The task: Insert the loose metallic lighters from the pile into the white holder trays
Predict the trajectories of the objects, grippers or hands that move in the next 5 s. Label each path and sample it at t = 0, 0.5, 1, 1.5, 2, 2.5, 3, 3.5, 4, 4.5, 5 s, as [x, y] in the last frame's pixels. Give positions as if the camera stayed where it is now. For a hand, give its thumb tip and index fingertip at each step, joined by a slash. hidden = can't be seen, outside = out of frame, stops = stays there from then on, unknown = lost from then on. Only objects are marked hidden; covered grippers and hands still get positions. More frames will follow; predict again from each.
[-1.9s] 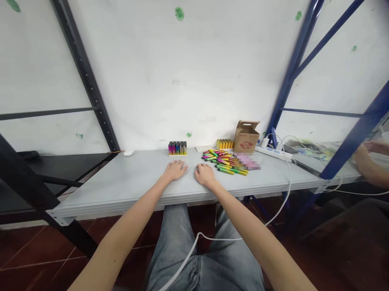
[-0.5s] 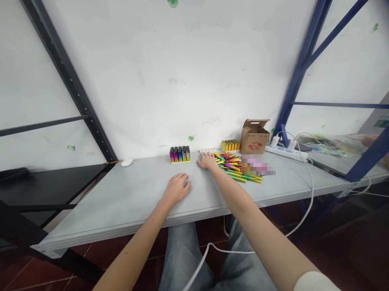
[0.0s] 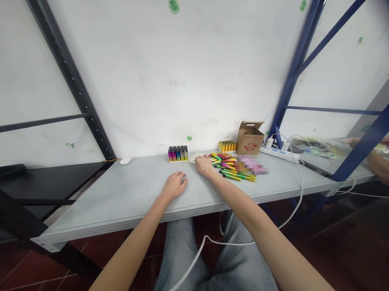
white holder tray: [194, 160] [188, 176] [197, 177] [198, 177] [198, 178] [200, 177] stops
left hand: [186, 179]/[186, 176] [193, 184]/[189, 173] [190, 183]/[190, 173] [189, 184]/[190, 176] [191, 184]/[190, 177] [190, 183]/[189, 175] stops
right hand: [198, 162]/[197, 161] [194, 176]/[190, 175] [205, 177]/[203, 176] [207, 169]/[210, 166] [207, 169]/[208, 165] [211, 168]/[211, 167] [214, 173]/[208, 166] [210, 173]/[207, 171] [221, 162]/[216, 162] [211, 168]/[211, 165] [212, 168]/[210, 167]

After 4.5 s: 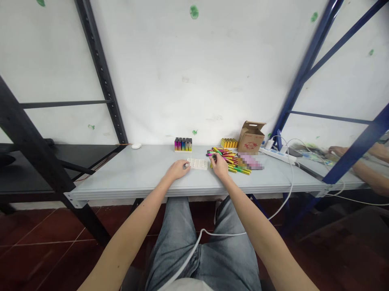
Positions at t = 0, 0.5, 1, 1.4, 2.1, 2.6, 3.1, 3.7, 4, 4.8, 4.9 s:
right hand: [211, 158]/[212, 156] [212, 157]/[210, 157] [216, 155]/[213, 156] [214, 148]/[210, 150] [203, 155]/[202, 154] [214, 150]/[209, 159] [212, 153]/[210, 159] [211, 153]/[208, 159] [210, 153]/[208, 160] [209, 151]/[206, 155] [210, 151]/[206, 154]

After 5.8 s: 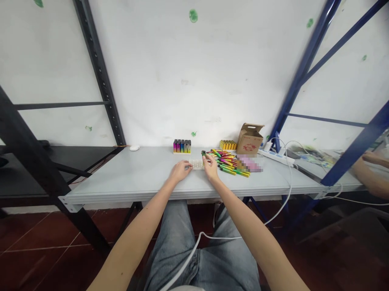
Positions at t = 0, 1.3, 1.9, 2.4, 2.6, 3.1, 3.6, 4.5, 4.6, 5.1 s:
green-gold metallic lighter: [204, 155] [192, 157] stops
right hand: [204, 156]/[202, 155] [195, 157]/[192, 156] [196, 156]/[193, 154] [192, 156]/[193, 156] [193, 157]/[193, 158] [203, 155]/[203, 155] [217, 162]/[215, 162] [218, 150]/[212, 156] [220, 150]/[214, 156] [217, 153]/[214, 160]

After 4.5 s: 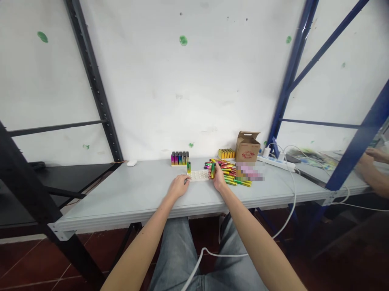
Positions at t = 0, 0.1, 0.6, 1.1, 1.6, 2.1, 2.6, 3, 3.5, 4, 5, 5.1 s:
green-gold metallic lighter: [213, 171] [214, 170] [214, 170] [211, 172] [207, 174] [206, 174] [206, 174] [206, 174] [200, 166] [196, 169] stops
green-gold metallic lighter: [230, 182] [230, 182] [230, 182] [230, 182] [230, 182] [230, 182] [230, 182] [230, 182] [230, 182] [230, 182] [222, 179] [221, 179]
right hand: [216, 160]/[212, 168] [218, 160]/[213, 168] [215, 164]/[213, 171] [211, 166]/[210, 172] [206, 168]/[205, 174] [205, 167]/[204, 175] unknown

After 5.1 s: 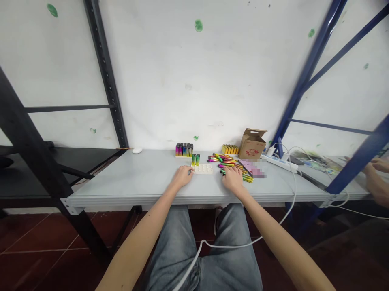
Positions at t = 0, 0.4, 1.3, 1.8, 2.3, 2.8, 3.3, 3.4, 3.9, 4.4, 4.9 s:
green-gold metallic lighter: [223, 172] [215, 170] [215, 167] [216, 160] [216, 164] [218, 162] [218, 164] [217, 164] [216, 165] [214, 166] [213, 167]
right hand: [226, 175]/[222, 171] [221, 173]/[215, 168] [219, 163]/[218, 161] [213, 160]/[213, 158] [214, 158]/[215, 160] [215, 156]/[215, 160] [220, 157]/[218, 167] [219, 157]/[218, 167] [217, 158]/[216, 167] [216, 157]/[213, 165] [211, 161]/[211, 164]

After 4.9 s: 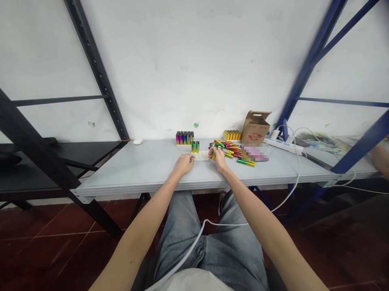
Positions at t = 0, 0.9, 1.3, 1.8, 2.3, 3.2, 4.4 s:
green-gold metallic lighter: [213, 154] [203, 147] stops
right hand: [211, 147]/[212, 150] [202, 146]/[203, 146] [202, 146]/[202, 147] [215, 148]/[213, 144] [214, 151]/[214, 151] [219, 138]/[212, 143] [211, 142]/[210, 145]

